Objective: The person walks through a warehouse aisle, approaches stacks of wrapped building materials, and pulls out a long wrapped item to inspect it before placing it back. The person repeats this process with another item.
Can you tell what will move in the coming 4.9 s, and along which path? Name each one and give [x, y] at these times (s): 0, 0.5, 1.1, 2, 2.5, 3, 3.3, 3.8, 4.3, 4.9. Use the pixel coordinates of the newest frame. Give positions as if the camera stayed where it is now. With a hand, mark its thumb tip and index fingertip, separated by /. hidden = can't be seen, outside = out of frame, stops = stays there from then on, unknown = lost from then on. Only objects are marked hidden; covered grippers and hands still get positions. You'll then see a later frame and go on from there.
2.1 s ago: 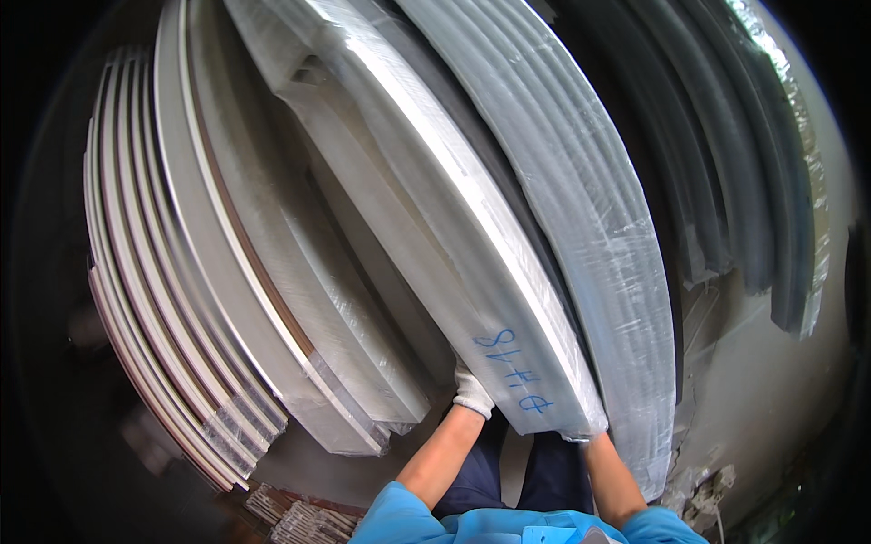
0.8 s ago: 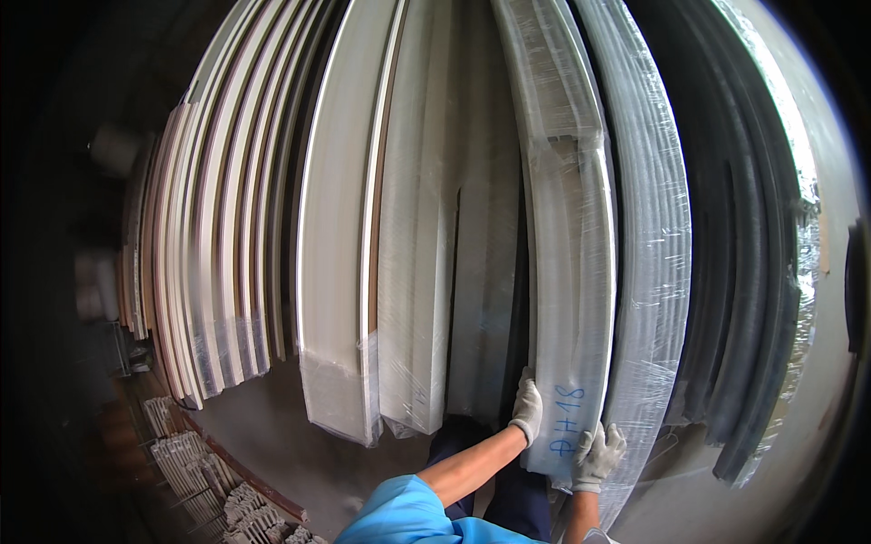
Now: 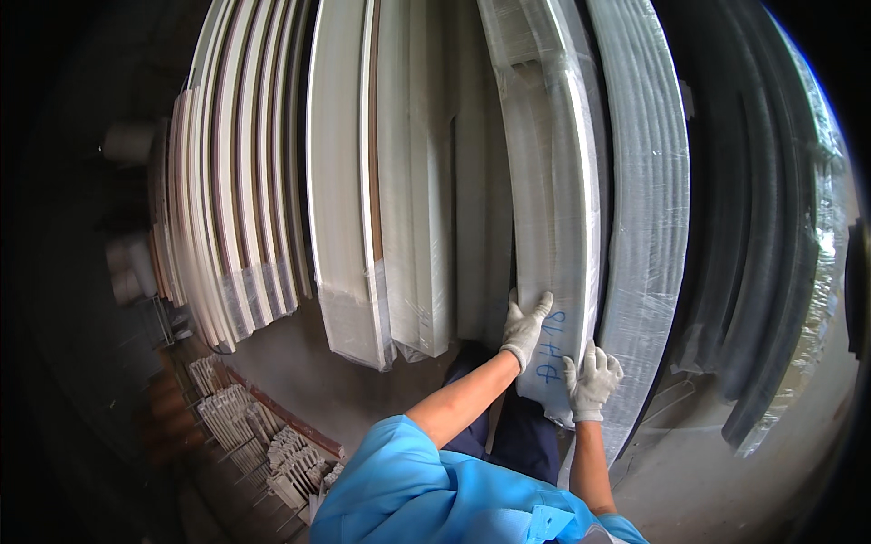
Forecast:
long plastic-wrapped bundle marked DH18: [547, 143] [541, 130] [534, 95] [524, 74] [514, 47] [518, 32] [521, 31] [543, 26] [555, 23] [566, 15]
left hand: [551, 293]/[525, 294] [554, 304]/[515, 300] [545, 263]/[523, 284] [485, 53]/[480, 87] [476, 89]/[507, 98] [480, 83]/[510, 92] [493, 74]/[526, 86] [507, 44]/[515, 78] [532, 29]/[523, 67] [551, 17]/[533, 50]
right hand: [567, 360]/[593, 342] [563, 358]/[590, 340] [558, 358]/[586, 340] [617, 265]/[631, 258] [541, 19]/[565, 28] [540, 19]/[565, 24] [539, 21]/[562, 23] [578, 12]/[584, 23] [610, 23]/[611, 39] [631, 37]/[629, 51]

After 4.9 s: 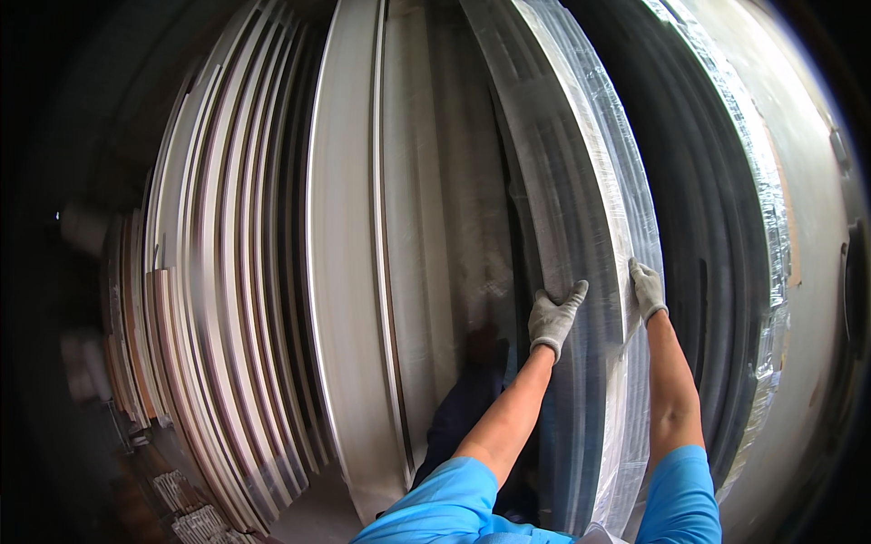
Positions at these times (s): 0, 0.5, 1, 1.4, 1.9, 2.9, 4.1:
long plastic-wrapped bundle marked DH18: [582, 245] [593, 243] [598, 247] [608, 247] [612, 246] [612, 249] [618, 259]
left hand: [586, 284]/[554, 294] [596, 289]/[563, 295] [609, 292]/[562, 290] [623, 302]/[581, 281] [630, 301]/[584, 275] [635, 299]/[590, 277] [634, 309]/[587, 285]
right hand: [632, 258]/[624, 265] [634, 258]/[629, 268] [641, 258]/[633, 272] [647, 255]/[636, 272] [642, 275]/[658, 258] [644, 283]/[661, 271] [598, 417]/[643, 376]

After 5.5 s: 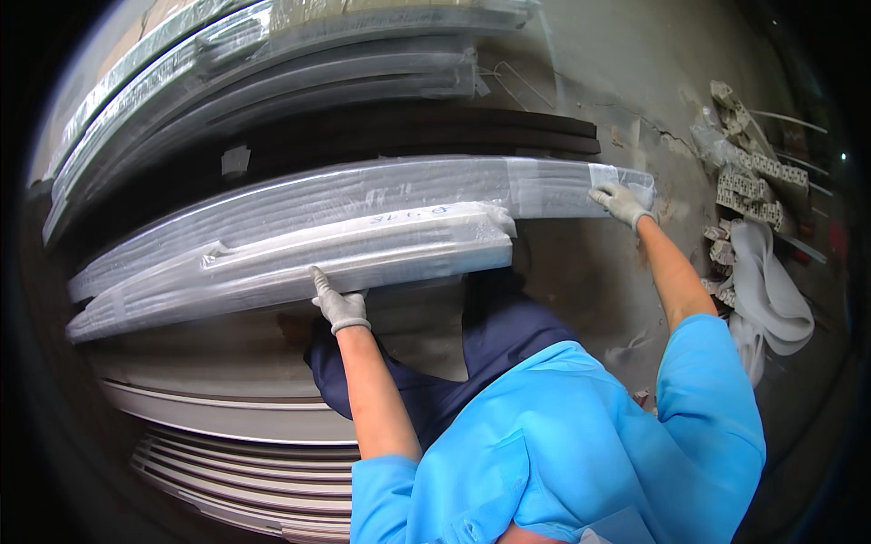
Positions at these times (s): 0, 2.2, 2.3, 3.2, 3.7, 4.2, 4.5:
long plastic-wrapped bundle marked DH18: [279, 269] [342, 235] [358, 229] [355, 236] stops
left hand: [313, 264]/[319, 279] [337, 270]/[342, 268] [337, 264]/[340, 263] [309, 265]/[299, 275] [308, 267]/[295, 284] [303, 273]/[300, 284] [307, 273]/[302, 288]
right hand: [591, 195]/[594, 193] [460, 261]/[444, 234] [455, 255]/[440, 231] [434, 258]/[425, 227] stops

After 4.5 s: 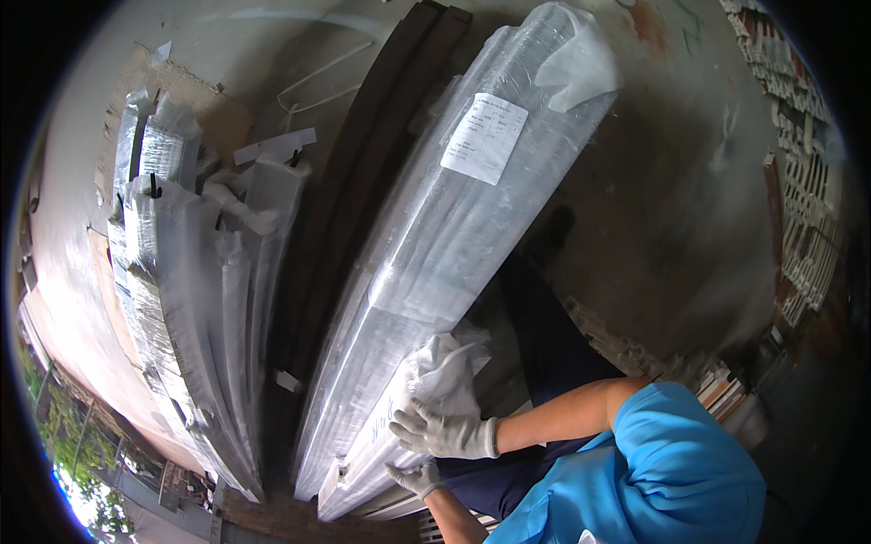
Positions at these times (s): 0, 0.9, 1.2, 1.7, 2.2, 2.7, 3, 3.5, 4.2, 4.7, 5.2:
long plastic-wrapped bundle marked DH18: [381, 439] [393, 433] [391, 428] [371, 443] [359, 476] [363, 475] [367, 467] [364, 437] [354, 456] [360, 450] [370, 433]
left hand: [385, 463]/[397, 451] [376, 476]/[383, 453] [377, 475]/[384, 453] [393, 464]/[403, 448] [402, 453]/[407, 450] [399, 452]/[413, 455] [393, 443]/[427, 443] [383, 425]/[407, 419] [380, 407]/[406, 413] [384, 415]/[411, 417] [392, 430]/[406, 408]
right hand: [423, 445]/[397, 433] [420, 457]/[387, 447] [417, 460]/[388, 450] [439, 444]/[413, 435] [469, 433]/[416, 433] [476, 429]/[419, 426] [470, 412]/[402, 428] [459, 385]/[385, 405] [461, 386]/[376, 394] [433, 396]/[371, 379] [392, 280]/[415, 275]

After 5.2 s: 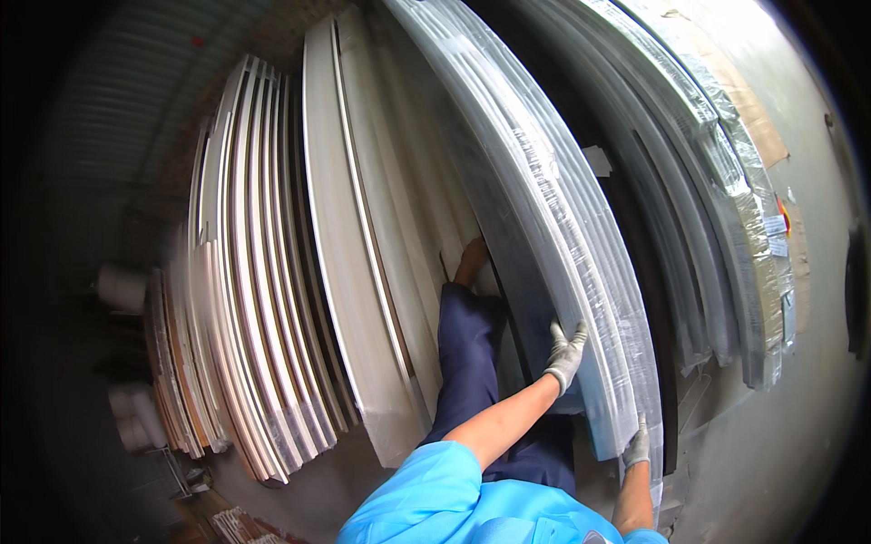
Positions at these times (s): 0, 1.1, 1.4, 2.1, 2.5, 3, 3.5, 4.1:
long plastic-wrapped bundle marked DH18: [531, 218] [543, 214] [535, 209] [497, 215] [491, 212] stops
left hand: [583, 325]/[558, 317] [552, 301]/[578, 307] [545, 300]/[574, 303] unknown
right hand: [643, 414]/[626, 413] [644, 413]/[634, 408] [639, 411]/[629, 404] [599, 424]/[591, 422] [597, 420]/[589, 419] [601, 409]/[591, 415] [590, 398]/[594, 411] [594, 397]/[593, 409]

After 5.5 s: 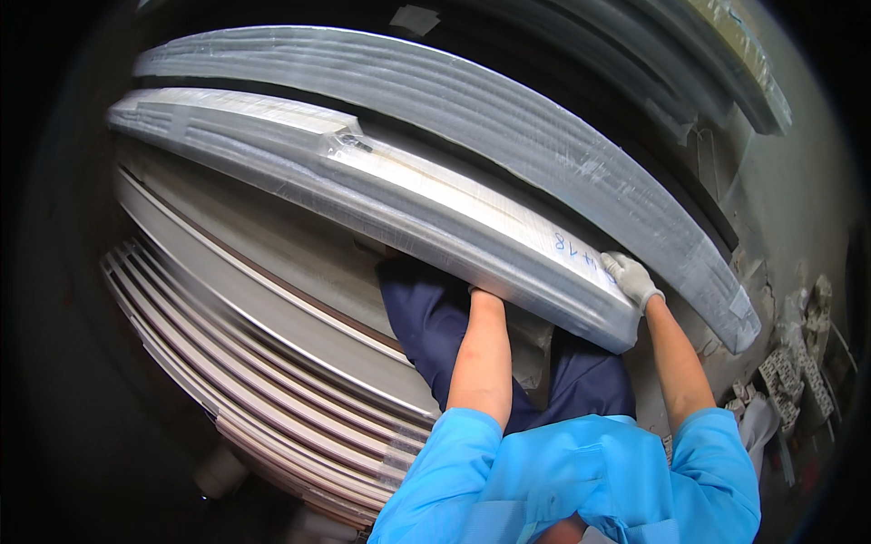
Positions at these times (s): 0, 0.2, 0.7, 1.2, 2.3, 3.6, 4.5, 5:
long plastic-wrapped bundle marked DH18: [354, 184] [359, 182] [357, 179] [393, 137] [389, 158] [341, 168] [329, 173] [340, 184]
right hand: [605, 258]/[610, 253] [614, 261]/[620, 259] [623, 258]/[626, 262] [638, 244]/[628, 255] [628, 249]/[627, 261] unknown

